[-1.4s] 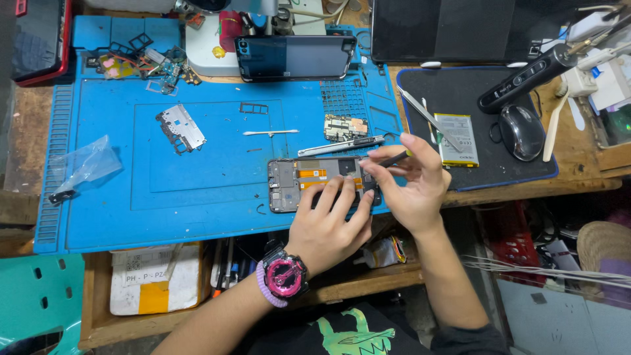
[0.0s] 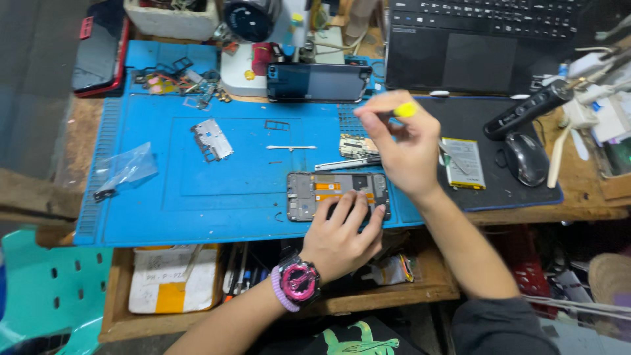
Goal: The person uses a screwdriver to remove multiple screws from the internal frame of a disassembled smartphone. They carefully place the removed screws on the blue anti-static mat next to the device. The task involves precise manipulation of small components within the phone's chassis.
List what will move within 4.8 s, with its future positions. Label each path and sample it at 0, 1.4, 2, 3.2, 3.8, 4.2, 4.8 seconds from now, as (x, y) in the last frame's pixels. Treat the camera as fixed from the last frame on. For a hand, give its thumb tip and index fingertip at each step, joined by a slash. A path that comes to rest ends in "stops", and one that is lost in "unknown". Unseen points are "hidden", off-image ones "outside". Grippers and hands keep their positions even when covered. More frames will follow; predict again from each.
black precision screwdriver with yellow cap: (392, 114) (354, 111) (443, 179) (436, 178) stops
right hand: (362, 115)/(363, 107) (342, 117)/(334, 115) (439, 177)/(428, 176) (430, 174)/(420, 175) stops

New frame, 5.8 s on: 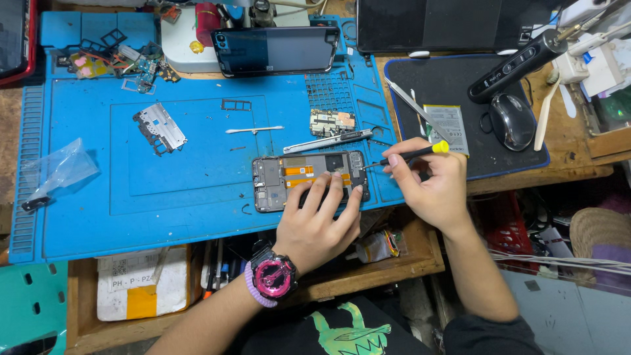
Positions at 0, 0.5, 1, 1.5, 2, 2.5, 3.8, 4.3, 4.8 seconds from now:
black precision screwdriver with yellow cap: (407, 156) (406, 156) (407, 157) (399, 152) (382, 149) (381, 153) (385, 151) (377, 155) (383, 153)
right hand: (393, 155)/(389, 155) (392, 155)/(388, 155) (391, 155)/(387, 155) (378, 152)/(380, 148) (366, 154)/(402, 119) (365, 157)/(399, 130) (371, 153)/(405, 132) (368, 164)/(397, 136) (373, 164)/(401, 137)

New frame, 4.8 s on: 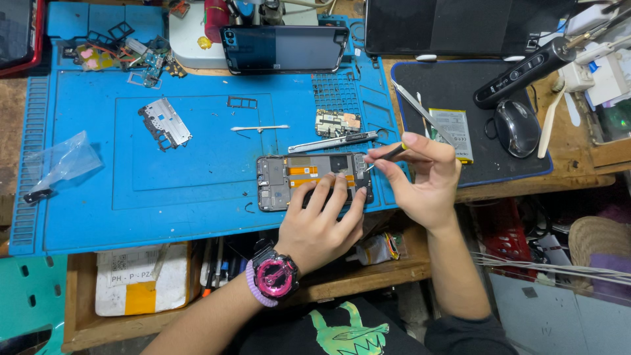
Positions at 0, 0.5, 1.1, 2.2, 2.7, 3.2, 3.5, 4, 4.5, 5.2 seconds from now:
black precision screwdriver with yellow cap: (388, 156) (393, 155) (383, 155) (388, 155) (388, 155) (402, 130) (353, 93) (282, 95) stops
right hand: (378, 166)/(408, 140) (374, 156)/(413, 128) (378, 169)/(398, 147) (373, 165)/(402, 140) (377, 164)/(404, 139) (387, 139)/(395, 120) (342, 102)/(342, 91) (284, 96)/(278, 92) (279, 102)/(272, 98) (281, 101)/(274, 96)

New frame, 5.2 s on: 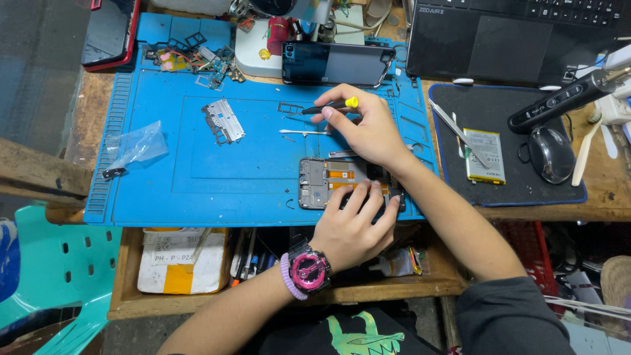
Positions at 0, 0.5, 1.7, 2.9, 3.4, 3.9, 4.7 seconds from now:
black precision screwdriver with yellow cap: (323, 108) (324, 109) (337, 108) (384, 103) (475, 159) (455, 168) (450, 170)
right hand: (324, 110)/(318, 106) (323, 111)/(318, 106) (332, 109)/(326, 103) (386, 103)/(379, 98) (490, 154)/(477, 154) (464, 160)/(455, 164) (459, 164)/(450, 165)

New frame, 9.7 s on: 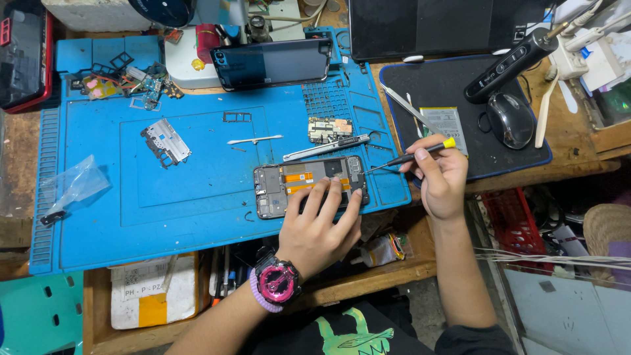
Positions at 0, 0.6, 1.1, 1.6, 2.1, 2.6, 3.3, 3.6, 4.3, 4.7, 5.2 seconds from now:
black precision screwdriver with yellow cap: (412, 156) (417, 159) (412, 166) (411, 168) (411, 169) (411, 168) (399, 151) (394, 150) (389, 150) (388, 150) (384, 152)
right hand: (420, 149)/(413, 151) (421, 155)/(417, 154) (416, 162)/(411, 162) (415, 163)/(411, 163) (414, 164)/(410, 164) (415, 164)/(411, 163) (391, 144)/(393, 149) (384, 144)/(388, 149) (377, 144)/(383, 149) (377, 145)/(382, 150) (362, 149)/(377, 148)

